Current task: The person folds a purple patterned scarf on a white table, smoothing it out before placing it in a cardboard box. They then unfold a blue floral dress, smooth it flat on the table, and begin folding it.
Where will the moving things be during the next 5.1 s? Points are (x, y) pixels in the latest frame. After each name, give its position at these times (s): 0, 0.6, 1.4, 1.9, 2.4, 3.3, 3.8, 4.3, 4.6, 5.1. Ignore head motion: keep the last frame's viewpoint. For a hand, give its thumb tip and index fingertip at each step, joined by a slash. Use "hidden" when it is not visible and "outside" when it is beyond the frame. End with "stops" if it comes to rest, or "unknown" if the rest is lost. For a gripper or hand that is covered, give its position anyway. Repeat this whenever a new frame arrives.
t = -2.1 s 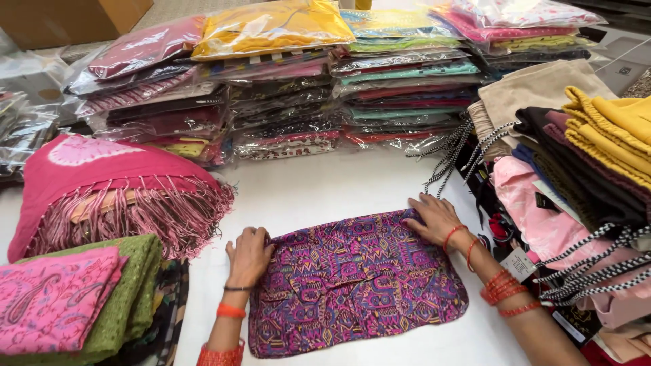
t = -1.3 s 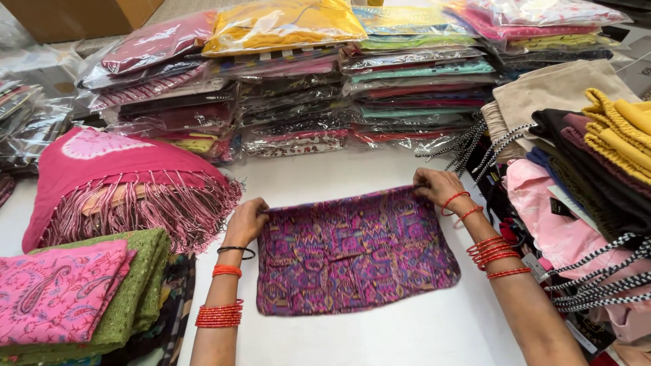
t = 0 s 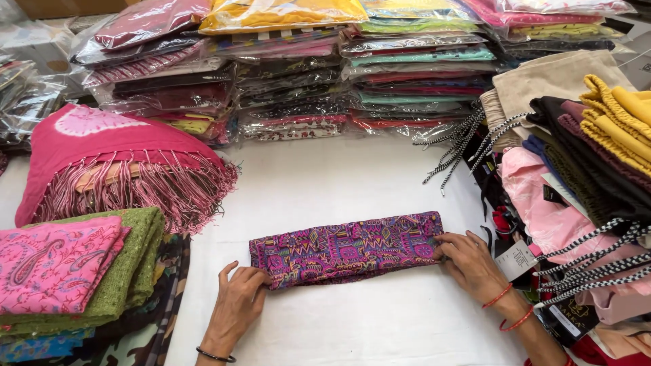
purple patterned scarf: (348, 250) (349, 253) (351, 249) (351, 249) (351, 249) (351, 249) (355, 250) (355, 247) (348, 174) (356, 229)
left hand: (262, 287)/(268, 279) (265, 272)/(273, 263) (347, 255)/(329, 218) (292, 248)/(283, 222) (301, 242)/(286, 210) (317, 248)/(305, 217) (278, 243)/(272, 233) (272, 242)/(270, 232) (259, 185)/(259, 181) (276, 263)/(282, 254)
right hand: (447, 263)/(439, 256) (454, 252)/(435, 246) (339, 251)/(337, 220) (416, 226)/(422, 196) (400, 224)/(417, 188) (425, 224)/(429, 195) (420, 224)/(417, 202) (428, 220)/(427, 208) (434, 165)/(435, 158) (452, 235)/(445, 227)

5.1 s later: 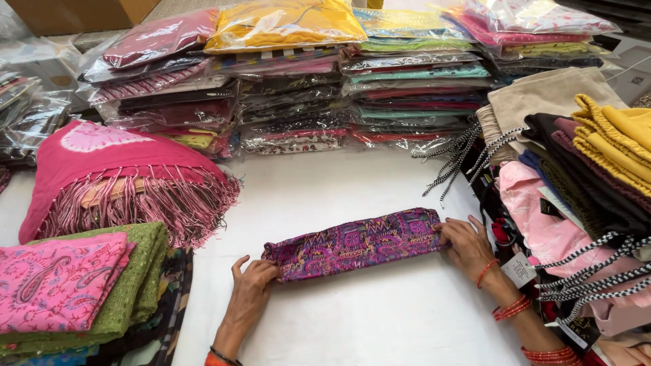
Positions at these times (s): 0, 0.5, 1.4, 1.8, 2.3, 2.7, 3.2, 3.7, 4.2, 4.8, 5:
purple patterned scarf: (356, 245) (358, 256) (357, 259) (357, 259) (357, 259) (349, 264) (350, 261) (347, 261) (319, 264) (310, 264) (306, 265)
left hand: (276, 281)/(282, 272) (293, 300)/(296, 255) (328, 258)/(314, 228) (299, 260)/(291, 234) (325, 254)/(306, 222) (377, 247)/(353, 225) (377, 250)/(357, 227) (362, 250)/(352, 232) (323, 256)/(340, 239) (212, 335)/(223, 299) (202, 334)/(213, 293)
right hand: (452, 250)/(445, 242) (451, 269)/(427, 248) (364, 255)/(362, 225) (419, 238)/(430, 208) (433, 236)/(454, 216) (427, 246)/(450, 238) (429, 241)/(443, 237) (416, 215)/(412, 215) (316, 237)/(326, 234) (269, 268)/(281, 264) (293, 243)/(293, 240)

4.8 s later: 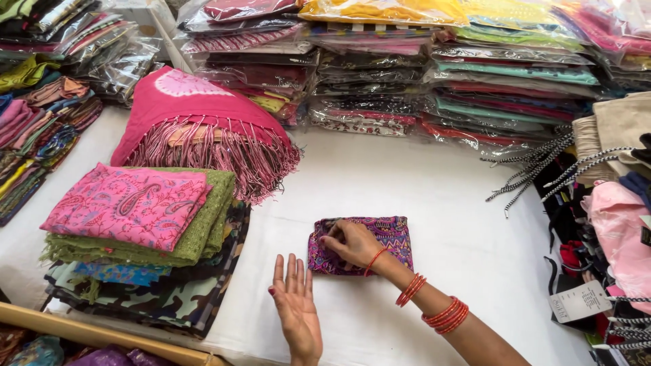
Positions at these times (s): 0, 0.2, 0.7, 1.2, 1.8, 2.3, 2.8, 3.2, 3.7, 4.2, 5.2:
purple patterned scarf: (360, 245) (358, 245) (358, 245) (358, 245) (358, 245) (358, 245) (358, 245) (358, 245) (357, 245) (365, 228) (389, 247)
left hand: (270, 286)/(279, 256) (264, 282)/(274, 248) (396, 251)/(386, 223) (368, 247)/(361, 215) (326, 247)/(323, 216) (330, 247)/(323, 217) (384, 234)/(368, 204) (344, 237)/(336, 210) (338, 228)/(328, 212) (340, 217)/(337, 202) (390, 211)/(390, 205)
right hand: (323, 239)/(333, 238) (353, 221)/(351, 217) (404, 236)/(405, 210) (383, 247)/(390, 213) (377, 250)/(386, 215) (385, 252)/(398, 215) (365, 251)/(358, 219) (378, 238)/(382, 207) (387, 232)/(393, 211) (406, 221)/(406, 210) (440, 226)/(421, 219)

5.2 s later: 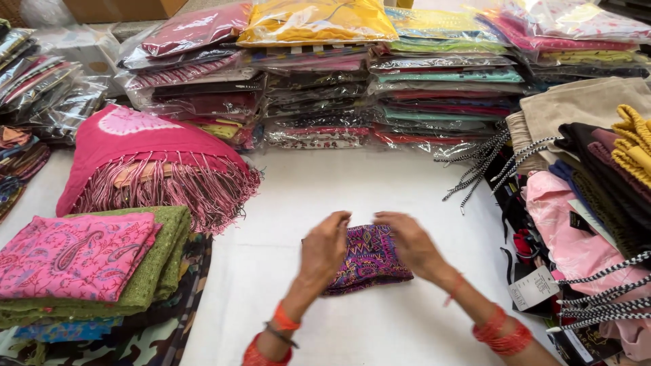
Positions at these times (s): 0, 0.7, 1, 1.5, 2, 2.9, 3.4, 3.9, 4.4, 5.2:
purple patterned scarf: (357, 259) (357, 259) (357, 259) (357, 259) (357, 259) (357, 259) (356, 257) (355, 259) (271, 216) (107, 234)
left hand: (347, 223)/(348, 217) (336, 252)/(322, 225) (316, 250)/(307, 223) (315, 247)/(306, 216) (371, 243)/(357, 214) (325, 237)/(312, 220) (335, 247)/(327, 230) (335, 250)/(326, 237) (246, 215)/(246, 192) (81, 208)/(61, 196)
right hand: (399, 230)/(380, 226) (372, 248)/(372, 218) (373, 245)/(374, 217) (375, 245)/(376, 215) (374, 246)/(375, 215) (400, 251)/(405, 221) (398, 249)/(406, 227) (371, 250)/(370, 208) (330, 203)/(324, 198) (142, 221)/(152, 204)

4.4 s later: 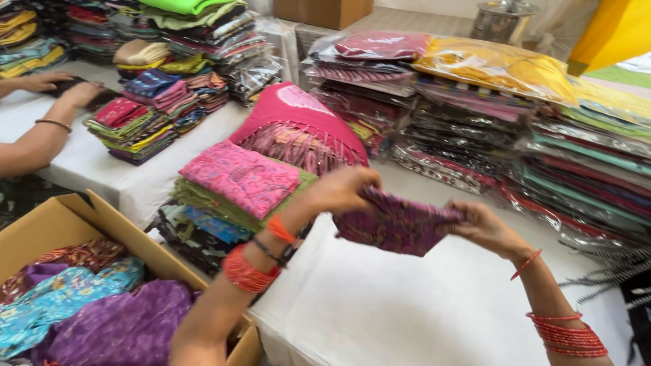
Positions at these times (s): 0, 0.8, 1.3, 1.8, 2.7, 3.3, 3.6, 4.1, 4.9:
purple patterned scarf: (395, 221) (255, 175) (252, 168) (251, 185) stops
blue floral cloth: (63, 300) (63, 300) (63, 300) (63, 300) (63, 300) (63, 300) (63, 313) (70, 316) (452, 233)
left hand: (372, 211)/(379, 191) (243, 152)/(235, 138) (239, 154)/(230, 138) (256, 157)/(253, 143) (254, 162)/(253, 142) (106, 251)/(86, 242) (136, 305)/(124, 284) (143, 288)/(139, 283) (464, 194)/(450, 169)
right hand: (442, 237)/(437, 230) (288, 179)/(297, 170) (298, 176)/(308, 167) (248, 215)/(254, 176) (247, 229)/(254, 186) (385, 277)/(388, 240) (438, 296)/(438, 268) (449, 298)/(449, 277) (494, 305)/(478, 280)

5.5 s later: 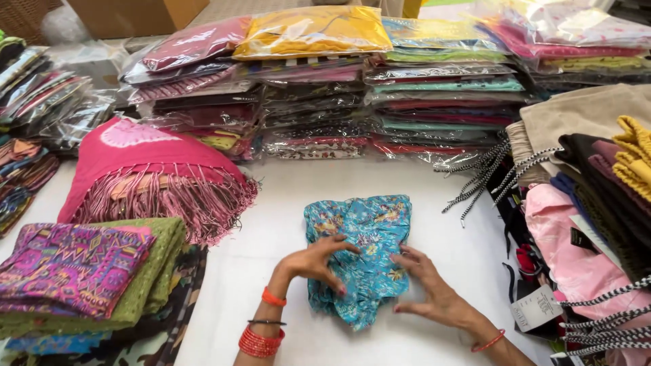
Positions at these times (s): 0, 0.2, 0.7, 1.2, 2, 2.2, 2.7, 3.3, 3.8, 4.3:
blue floral cloth: (358, 254) (357, 254) (364, 257) (371, 250) (355, 230) (367, 205) (383, 183) (359, 259) (322, 218) (332, 243)
left hand: (345, 291)/(358, 250) (344, 293)/(353, 265) (320, 224)/(328, 234) (356, 263)/(331, 211) (265, 132)/(272, 133) (268, 92)/(275, 93) (196, 71)/(202, 54) (367, 122)/(380, 88) (182, 13)/outside (275, 110)/(252, 92)
right hand: (396, 301)/(396, 249) (407, 276)/(397, 262) (418, 213)/(412, 216) (447, 189)/(428, 171) (451, 214)/(448, 172) (503, 148)/(494, 123) (604, 36)/(582, 24) (353, 108)/(368, 72) (393, 227)/(388, 216) (467, 168)/(472, 154)

